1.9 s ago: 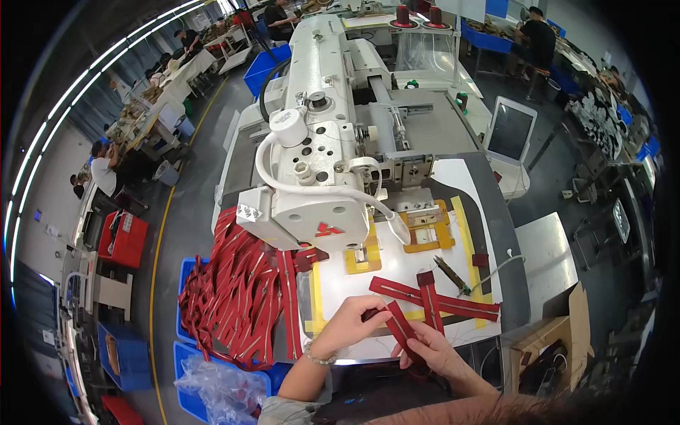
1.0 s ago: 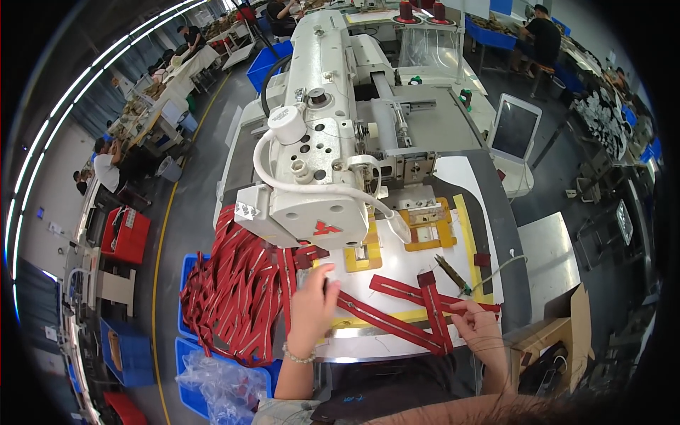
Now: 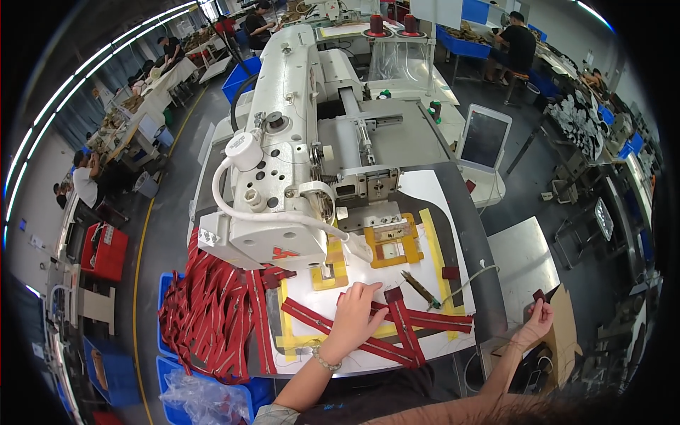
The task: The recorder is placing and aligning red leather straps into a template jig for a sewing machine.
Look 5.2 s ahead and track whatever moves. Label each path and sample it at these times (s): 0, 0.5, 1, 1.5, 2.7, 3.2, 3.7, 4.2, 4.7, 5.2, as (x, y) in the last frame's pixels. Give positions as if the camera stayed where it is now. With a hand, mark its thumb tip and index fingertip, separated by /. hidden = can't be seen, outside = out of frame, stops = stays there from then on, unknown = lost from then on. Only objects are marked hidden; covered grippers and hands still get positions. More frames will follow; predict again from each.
red zipper with dark leather end tab: (405, 327) (403, 330) (404, 341) (388, 342) (383, 347) (382, 346) (378, 345) (382, 329) stops
thread snips: (421, 289) (421, 289) (421, 289) (432, 297) (415, 334) (408, 338) (405, 329) (411, 319) (401, 335) (396, 336)
left hand: (387, 313)/(380, 284) (400, 308)/(392, 293) (400, 337)/(402, 324) (385, 328)/(393, 311) (383, 328)/(396, 339) (383, 330)/(394, 339) (380, 316)/(400, 326) (394, 326)/(397, 326) (388, 326)/(392, 322) (387, 328)/(392, 323)
right hand: (542, 307)/(544, 308) (530, 307)/(543, 302) (418, 301)/(427, 280) (430, 299)/(436, 292) (414, 337)/(413, 323) (417, 337)/(415, 325) (396, 332)/(391, 319) (396, 326)/(403, 316) (415, 337)/(417, 318) (413, 336)/(415, 317)

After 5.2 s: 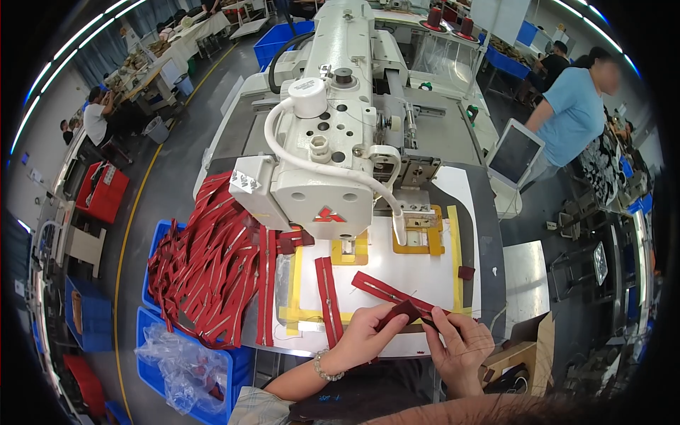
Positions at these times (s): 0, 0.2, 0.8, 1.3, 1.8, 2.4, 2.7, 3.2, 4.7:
red zipper with dark leather end tab: (392, 318) (394, 320) (394, 318) (394, 319) (397, 319) (399, 320) (395, 319) (375, 321) (382, 321)
thread snips: (435, 324) (434, 324) (433, 325) (432, 326) (429, 324) (429, 324) (425, 324) (504, 314) (411, 317)
left hand: (403, 316)/(407, 312) (407, 318)/(411, 311) (406, 319)/(407, 313) (405, 321)/(409, 317) (409, 322)/(416, 321) (410, 322)/(417, 319) (406, 322)/(410, 321) (388, 320)/(394, 317) (388, 324)/(394, 323)
right hand: (429, 327)/(438, 309) (429, 327)/(437, 309) (430, 329)/(438, 312) (427, 330)/(436, 314) (434, 327)/(436, 317) (429, 328)/(433, 318) (427, 326)/(430, 318) (484, 299)/(495, 295) (411, 326)/(420, 308)

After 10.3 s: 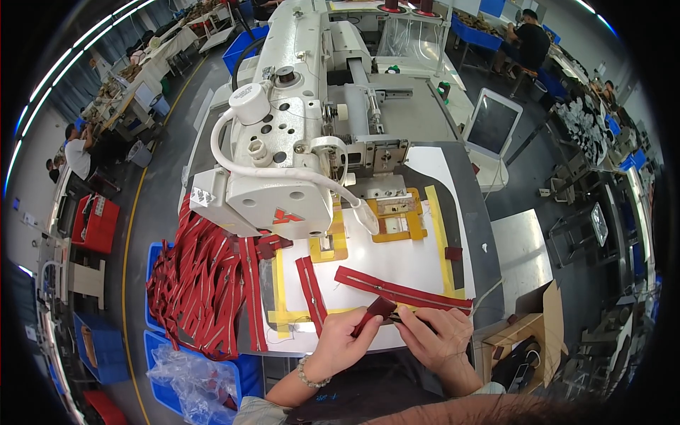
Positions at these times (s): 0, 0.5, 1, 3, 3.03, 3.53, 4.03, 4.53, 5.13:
red zipper with dark leather end tab: (372, 313) (375, 315) (373, 317) (380, 315) (380, 315) (379, 318) (378, 317) (385, 315) (386, 317)
thread snips: (397, 314) (400, 316) (420, 306) (403, 319) (402, 319) (409, 316) (403, 321) (402, 315) (404, 313)
left hand: (378, 318)/(378, 319) (383, 318)/(375, 328) (383, 322)/(388, 321) (388, 321)/(390, 320) (388, 321)/(390, 320) (385, 323)/(389, 321) (385, 323)/(387, 322) (382, 322)/(386, 311) (382, 320)/(389, 309)
right hand: (403, 325)/(403, 309) (401, 325)/(405, 309) (420, 310)/(427, 295) (405, 325)/(409, 310) (406, 325)/(410, 310) (411, 325)/(415, 309) (406, 330)/(409, 313) (403, 322)/(407, 303) (405, 319)/(409, 300)

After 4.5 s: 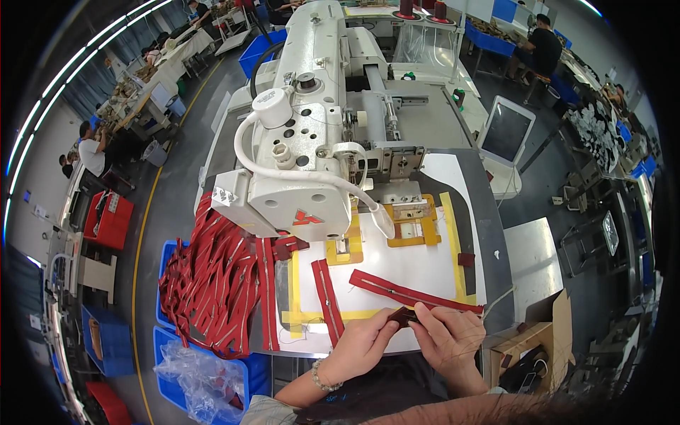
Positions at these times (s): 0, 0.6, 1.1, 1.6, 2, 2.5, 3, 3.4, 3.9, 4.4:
red zipper with dark leather end tab: (397, 318) (399, 320) (398, 319) (400, 322) (403, 323) (407, 325) stops
thread snips: (414, 318) (416, 316) (416, 315) (415, 316) (420, 316) (443, 323) (440, 324) (441, 322) (445, 326) (436, 318)
left hand: (395, 325)/(399, 314) (394, 322)/(401, 312) (396, 321)/(400, 314) (396, 324)/(397, 326) (396, 323)/(396, 326) (401, 323)/(402, 327) (402, 324)/(403, 327) (403, 324)/(405, 323) (407, 327)/(411, 326) (403, 324)/(399, 331)
right hand: (415, 325)/(420, 306) (417, 322)/(422, 303) (418, 323)/(424, 302) (416, 324)/(422, 304) (425, 324)/(423, 304) (432, 325)/(433, 311) (429, 326)/(429, 309) (429, 323)/(429, 307) (442, 324)/(432, 311) (427, 321)/(432, 306)

